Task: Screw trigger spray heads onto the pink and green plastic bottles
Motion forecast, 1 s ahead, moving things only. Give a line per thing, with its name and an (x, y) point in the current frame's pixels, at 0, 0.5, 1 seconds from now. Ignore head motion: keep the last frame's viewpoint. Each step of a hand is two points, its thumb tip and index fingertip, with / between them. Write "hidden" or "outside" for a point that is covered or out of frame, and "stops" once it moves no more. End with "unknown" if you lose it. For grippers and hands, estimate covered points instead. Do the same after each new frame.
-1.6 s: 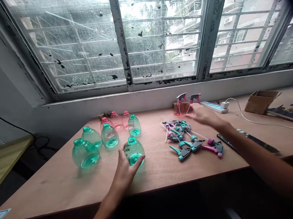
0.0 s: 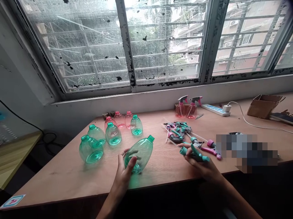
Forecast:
green plastic bottle: (140, 155) (144, 158) (145, 158)
left hand: (134, 153)/(130, 149) (136, 155)/(138, 152) (139, 159)/(137, 151)
right hand: (186, 156)/(187, 158) (197, 144)/(192, 147) (197, 144)/(191, 148)

